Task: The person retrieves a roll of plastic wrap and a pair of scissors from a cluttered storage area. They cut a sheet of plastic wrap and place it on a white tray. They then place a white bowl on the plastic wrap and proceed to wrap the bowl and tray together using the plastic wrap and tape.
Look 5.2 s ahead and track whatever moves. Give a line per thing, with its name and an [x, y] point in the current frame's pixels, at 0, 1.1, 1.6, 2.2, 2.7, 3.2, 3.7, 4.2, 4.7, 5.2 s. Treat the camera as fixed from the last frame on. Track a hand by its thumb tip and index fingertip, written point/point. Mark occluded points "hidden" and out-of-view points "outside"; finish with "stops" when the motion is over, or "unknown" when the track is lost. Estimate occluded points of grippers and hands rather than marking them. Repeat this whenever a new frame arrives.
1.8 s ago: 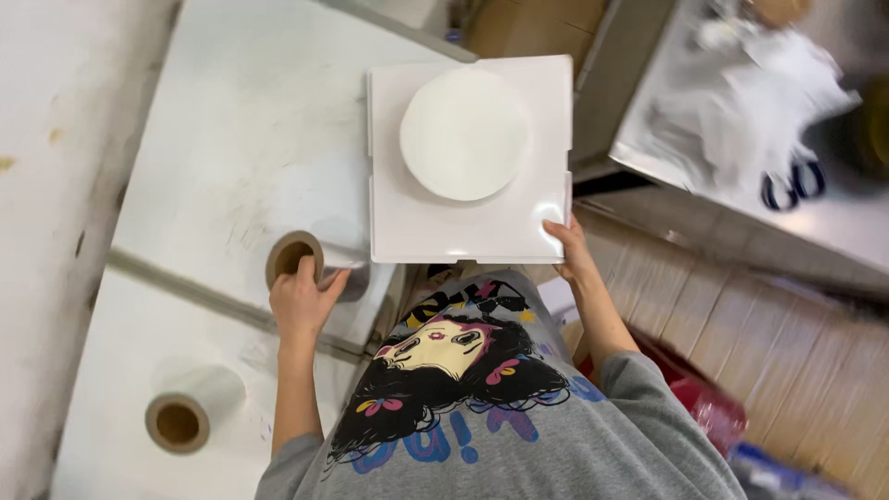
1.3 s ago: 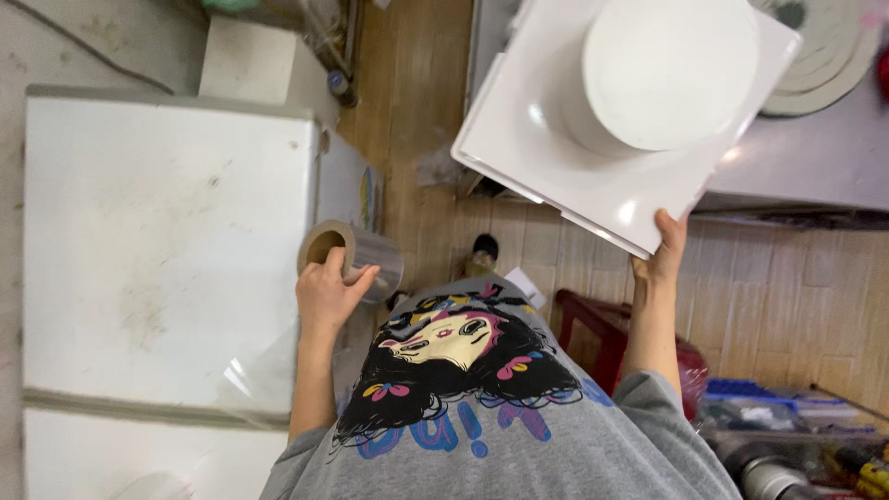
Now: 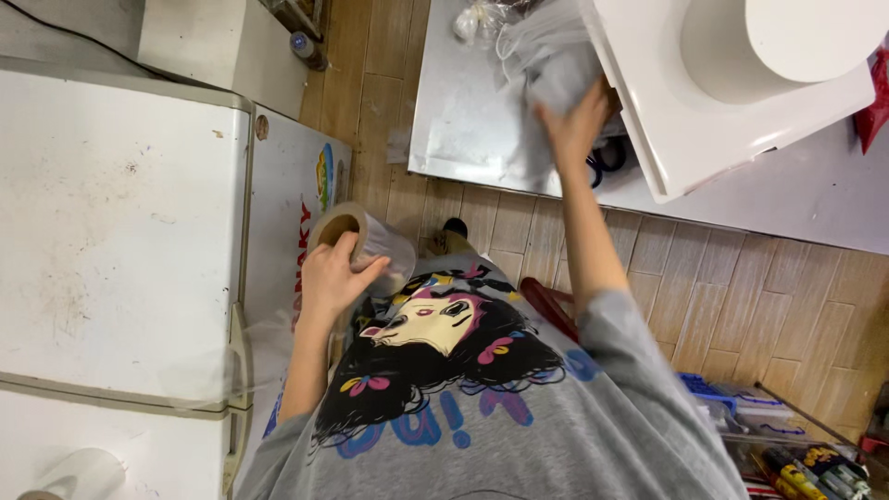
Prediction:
roll of clear plastic film: [361, 244] [364, 191] [420, 176] [470, 152] [489, 121] [477, 143] [404, 154] [483, 113] [525, 54] [523, 69]
white pleated mesh fabric: [553, 76] [476, 158] [703, 309] [862, 114] [829, 136] [829, 136] [821, 207] [888, 228] [784, 294] [665, 385]
left hand: [386, 260]/[355, 241] [395, 216]/[371, 194] [430, 209]/[418, 180] [494, 170]/[466, 151] [472, 124]/[459, 91] [437, 137]/[429, 102] [387, 157]/[374, 129] [497, 116]/[470, 87] [539, 126]/[548, 64] [586, 329]/[622, 339]
right hand: [533, 104]/[604, 72] [522, 154]/[539, 123] [670, 304]/[694, 295] [800, 115]/[833, 134] [728, 210]/[739, 213] [688, 190]/[752, 220] [828, 203]/[819, 198] outside [789, 306]/[827, 293] [695, 353]/[704, 311]

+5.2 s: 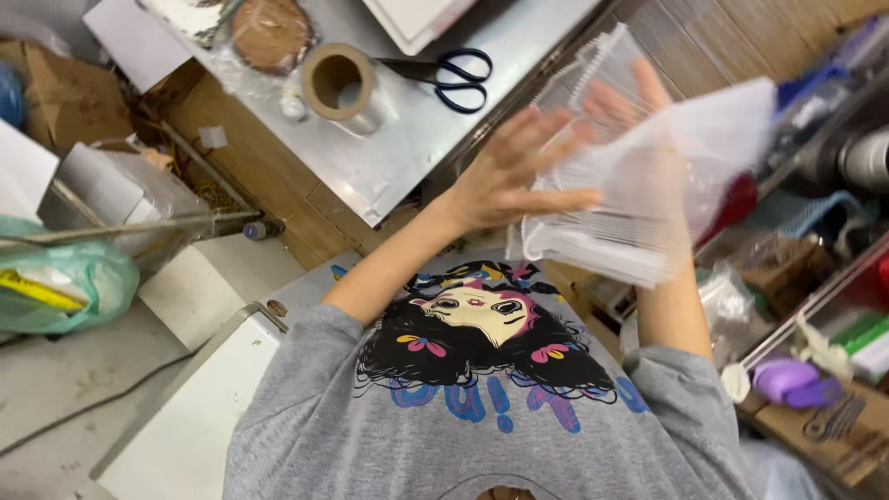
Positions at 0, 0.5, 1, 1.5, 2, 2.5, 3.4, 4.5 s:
white pleated mesh fabric: [639, 174] [745, 223] [804, 308] [831, 303] [797, 283] [753, 277] [762, 287] [726, 279]
left hand: [566, 196]/[584, 177] [682, 168]/[681, 152] [712, 244]/[719, 210] [742, 245]/[765, 169] [734, 231]/[757, 186] [720, 239]/[750, 180] [704, 254]/[715, 201] [680, 250]/[694, 203]
right hand: [665, 112]/[644, 73] [765, 256]/[805, 223] [771, 264]/[813, 214] [789, 261]/[805, 222] [725, 250]/[733, 215] [716, 232]/[728, 205] [712, 250]/[715, 221] [662, 262]/[666, 230]

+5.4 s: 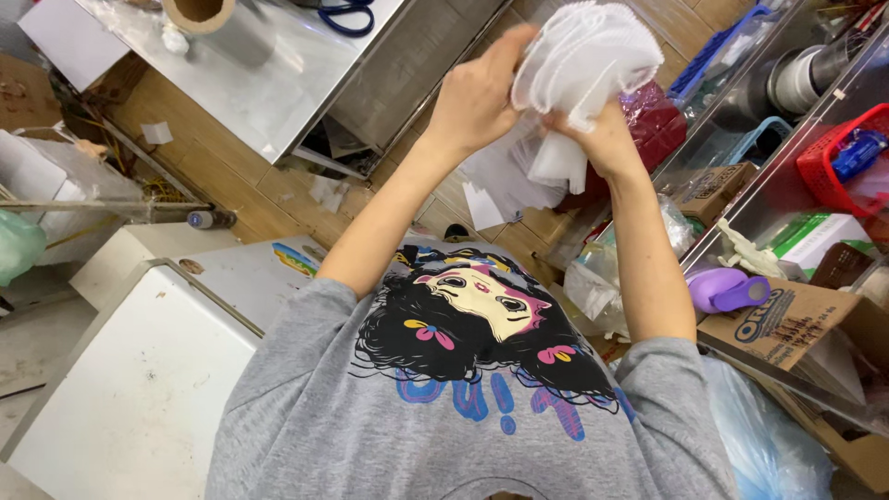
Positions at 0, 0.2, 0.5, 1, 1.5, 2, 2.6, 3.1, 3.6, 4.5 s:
white pleated mesh fabric: [572, 86] [582, 83] [560, 107] [561, 100] [566, 105] [560, 132] [585, 106] [596, 112] [581, 126] [607, 106]
left hand: [532, 97]/[530, 34] [534, 87]/[529, 31] [539, 76]/[538, 67] [513, 125]/[513, 43] [522, 142]/[530, 71] [556, 107]/[550, 82] [550, 102]/[548, 80] [538, 144]/[550, 93] [564, 113]/[567, 83] [542, 160]/[569, 89]
right hand: [550, 120]/[555, 86] [552, 114]/[553, 84] [525, 159]/[529, 109] [546, 138]/[546, 105] [545, 126]/[541, 110] [522, 177]/[525, 139] [553, 142]/[553, 117] [564, 136]/[555, 139] [564, 142]/[558, 120] [582, 130]/[580, 105]

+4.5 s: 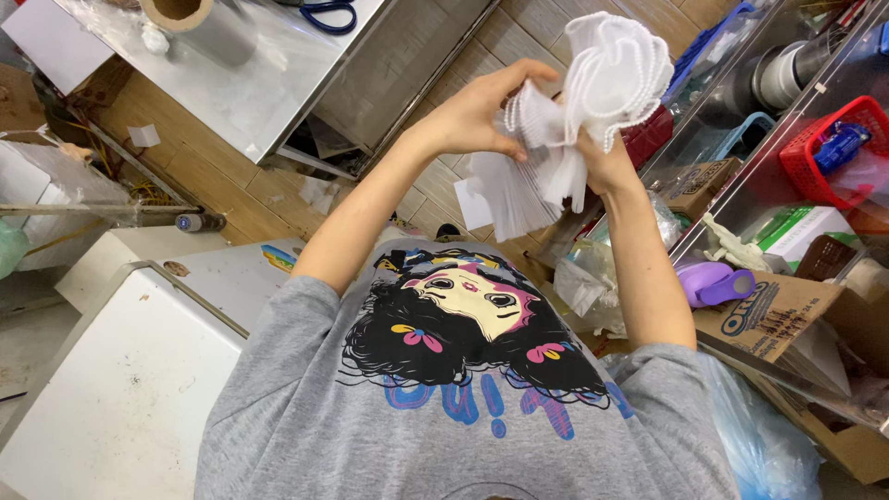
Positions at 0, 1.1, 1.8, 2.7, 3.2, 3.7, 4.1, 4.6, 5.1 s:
white pleated mesh fabric: [586, 104] [579, 113] [577, 115] [587, 95] [583, 132] [575, 158] [656, 161] [674, 174] [734, 125]
left hand: [522, 159]/[546, 87] [527, 116]/[528, 79] [530, 123]/[534, 92] [517, 99]/[535, 37] [537, 40]/outside [576, 113]/[596, 89] [603, 113]/[619, 72] [625, 148]/[658, 142] [604, 37]/outside
right hand: [563, 129]/[561, 104] [545, 146]/[544, 118] [532, 172]/[538, 131] [545, 132]/[535, 120] [536, 140]/[536, 123] [559, 136]/[566, 117] [623, 139]/[632, 124] [631, 148]/[648, 135] [696, 92]/[708, 101]

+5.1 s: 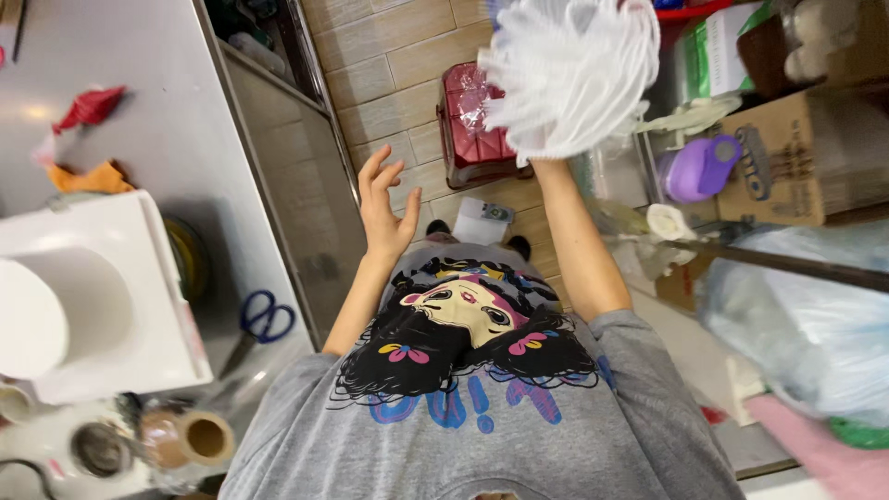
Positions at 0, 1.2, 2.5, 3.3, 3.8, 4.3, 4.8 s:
white pleated mesh fabric: [572, 72] [765, 184] hidden hidden hidden hidden hidden
blue-handled scissors: [257, 331] [257, 331] [257, 331] [238, 292] [235, 298] [233, 298] [226, 314]
left hand: [423, 189]/[402, 159] [773, 161]/[773, 158] [355, 404]/[331, 399] [372, 388]/[332, 391] [375, 383]/[342, 377] [365, 388]/[347, 385] [305, 344]/[303, 337]
right hand: [519, 92]/[534, 74] [623, 233]/[682, 217] [396, 362]/[375, 346] [271, 293]/[242, 276] [271, 294]/[244, 279] [276, 284]/[245, 273] [280, 289]/[266, 269]

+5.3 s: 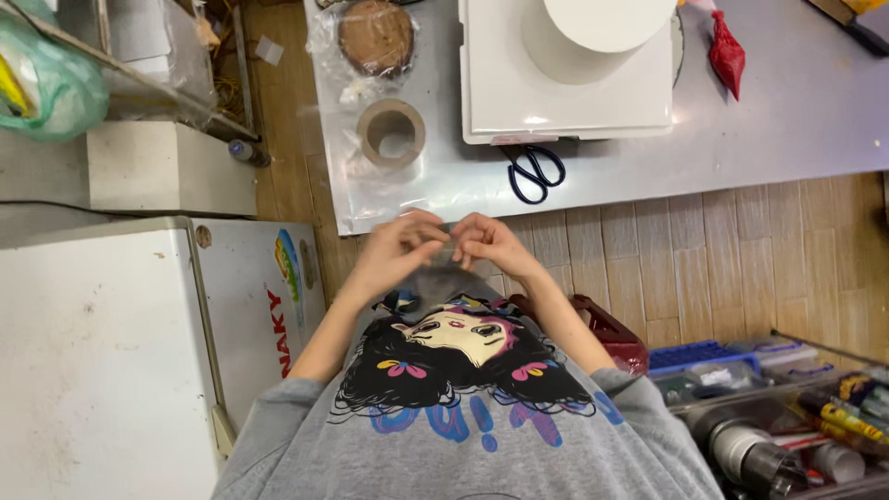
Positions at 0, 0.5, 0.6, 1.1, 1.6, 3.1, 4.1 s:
blue-handled scissors: [528, 164] [528, 164] [528, 164] [528, 164] [518, 179] [461, 319] [445, 298]
left hand: [436, 244]/[435, 218] [270, 248]/[274, 235] [217, 191]/[214, 183] [362, 203]/[366, 198] [344, 197]/[387, 165] [413, 226]/[455, 223] [399, 223]/[440, 223]
right hand: [465, 246]/[455, 237] [426, 210]/[423, 221] [424, 207]/[423, 216] [518, 215]/[509, 219] [530, 206]/[533, 165] [445, 339]/[458, 308] [438, 301]/[437, 287]

